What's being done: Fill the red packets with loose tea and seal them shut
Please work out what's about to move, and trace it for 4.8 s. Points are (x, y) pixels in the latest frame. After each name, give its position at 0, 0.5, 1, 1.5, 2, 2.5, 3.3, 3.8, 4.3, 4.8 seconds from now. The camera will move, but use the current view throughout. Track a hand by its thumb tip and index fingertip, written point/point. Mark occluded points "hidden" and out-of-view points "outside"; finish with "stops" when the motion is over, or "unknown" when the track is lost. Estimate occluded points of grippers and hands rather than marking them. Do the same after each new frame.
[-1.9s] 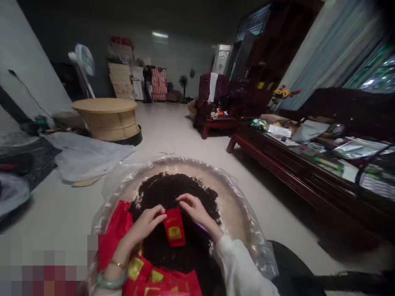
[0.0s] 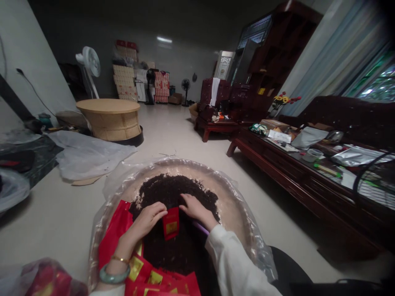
red tea packet with gold label: (171, 224) (171, 227) (172, 226) (173, 221) (174, 229) (176, 235) (169, 238) (171, 249) (172, 243) (173, 246)
purple handheld heat sealer: (201, 228) (201, 228) (201, 228) hidden hidden hidden (199, 214) (182, 224) (186, 219) (185, 220)
left hand: (167, 211)/(166, 218) (167, 212)/(167, 217) (167, 212)/(167, 218) (167, 215)/(169, 217) (183, 227)/(179, 214) (187, 237)/(182, 226) (176, 226)/(175, 222) (181, 232)/(181, 231) (174, 227)/(179, 227) (182, 226)/(181, 226)
right hand: (180, 207)/(179, 196) (180, 216)/(177, 212) (171, 209)/(167, 205) (170, 223)/(170, 213) (176, 204)/(174, 207) (182, 196)/(179, 200) (191, 215)/(190, 201) (176, 230)/(171, 221) (175, 221)/(176, 222) (177, 222)/(174, 222)

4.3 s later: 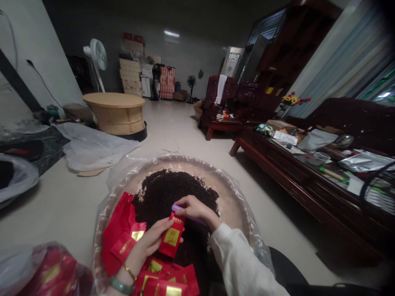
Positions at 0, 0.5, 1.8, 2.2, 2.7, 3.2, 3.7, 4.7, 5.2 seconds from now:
purple handheld heat sealer: (186, 213) (184, 214) (166, 209) (151, 208) (184, 203) (187, 206) stops
red tea packet with gold label: (138, 233) (138, 233) (138, 236) (138, 225) (154, 223) (160, 206) (166, 214) (164, 226) (167, 227)
left hand: (175, 220)/(180, 220) (182, 219)/(181, 220) (145, 220)/(143, 221) (139, 202)/(136, 207) (152, 200)/(150, 203) (149, 197)/(147, 198) (168, 203)/(172, 203) (169, 208)/(170, 211) (171, 212)/(172, 210)
right hand: (176, 214)/(176, 215) (177, 216)/(174, 215) (169, 209)/(169, 198) (151, 198)/(155, 190) (183, 198)/(188, 188) (172, 203)/(170, 204) (174, 201)/(169, 192) (171, 211)/(172, 217) (173, 211)/(177, 223)

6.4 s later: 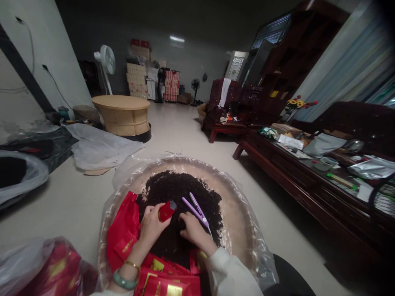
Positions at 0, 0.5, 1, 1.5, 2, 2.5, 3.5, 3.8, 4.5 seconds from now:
left hand: (167, 216)/(164, 205) (166, 219)/(164, 205) (169, 213)/(162, 204) (172, 216)/(164, 205) (170, 217)/(164, 206) (174, 223)/(173, 210) (166, 216)/(164, 202) (168, 217)/(166, 202) (176, 228)/(170, 204)
right hand: (184, 232)/(178, 222) (175, 207)/(170, 194) (180, 244)/(174, 222) (181, 205)/(180, 200) (168, 210)/(167, 210) (177, 199)/(175, 201) (174, 234)/(171, 225) (179, 202)/(178, 194) (176, 204)/(174, 206)

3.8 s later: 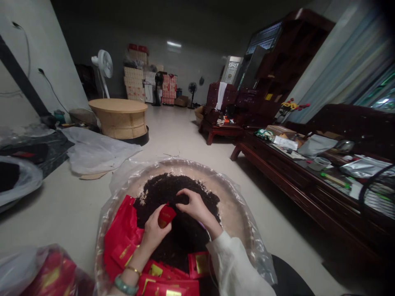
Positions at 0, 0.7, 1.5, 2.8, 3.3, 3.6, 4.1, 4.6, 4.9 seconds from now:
purple handheld heat sealer: (196, 214) (196, 214) (191, 209) (187, 214) (181, 219) (181, 220) (182, 216) (183, 214) (187, 210)
red tea packet with gold label: (166, 216) (169, 220) (168, 235) (170, 239) (170, 245) (170, 246) (171, 243) (171, 238) (174, 232)
left hand: (167, 220)/(165, 205) (175, 232)/(169, 207) (172, 217)/(174, 216) (180, 229)/(179, 227) (183, 233)/(181, 225) (183, 233)/(182, 228) (178, 222)/(179, 227) (182, 232)/(181, 225) (172, 225)/(180, 224)
right hand: (178, 205)/(176, 197) (174, 207)/(172, 210) (191, 216)/(192, 206) (184, 226)/(181, 213) (179, 230)/(176, 222) (178, 231)/(175, 224) (180, 225)/(176, 220) (180, 222)/(176, 216) (184, 218)/(180, 213)

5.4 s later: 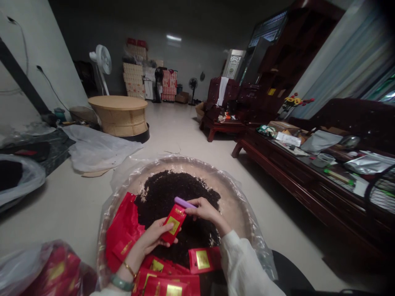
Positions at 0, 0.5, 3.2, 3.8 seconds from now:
purple handheld heat sealer: (188, 206) (185, 210) (198, 213) (198, 213)
red tea packet with gold label: (173, 224) (173, 235) hidden hidden
red tea packet with gold label: hidden hidden (135, 253) (172, 224)
left hand: (176, 224)/(179, 221) (183, 220)/(182, 218) (189, 275)/(190, 270) (173, 213)/(177, 207)
right hand: (184, 211)/(181, 210) (183, 218)/(180, 209) (137, 241)/(136, 243) (179, 204)/(176, 203)

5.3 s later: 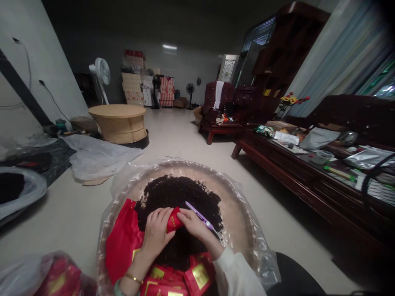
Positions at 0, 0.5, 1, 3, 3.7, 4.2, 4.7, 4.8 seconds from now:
red tea packet with gold label: (173, 220) (161, 217) (162, 218) (156, 243) (170, 222) (172, 224) stops
left hand: (169, 227)/(174, 209) (164, 218)/(161, 212) (166, 219)/(159, 212) (158, 234)/(169, 223) (172, 212)/(174, 215) (173, 210)/(174, 212) (175, 216)/(177, 219) (175, 218)/(177, 221)
right hand: (174, 213)/(170, 218) (172, 230)/(173, 211) (175, 260)/(169, 238) unknown

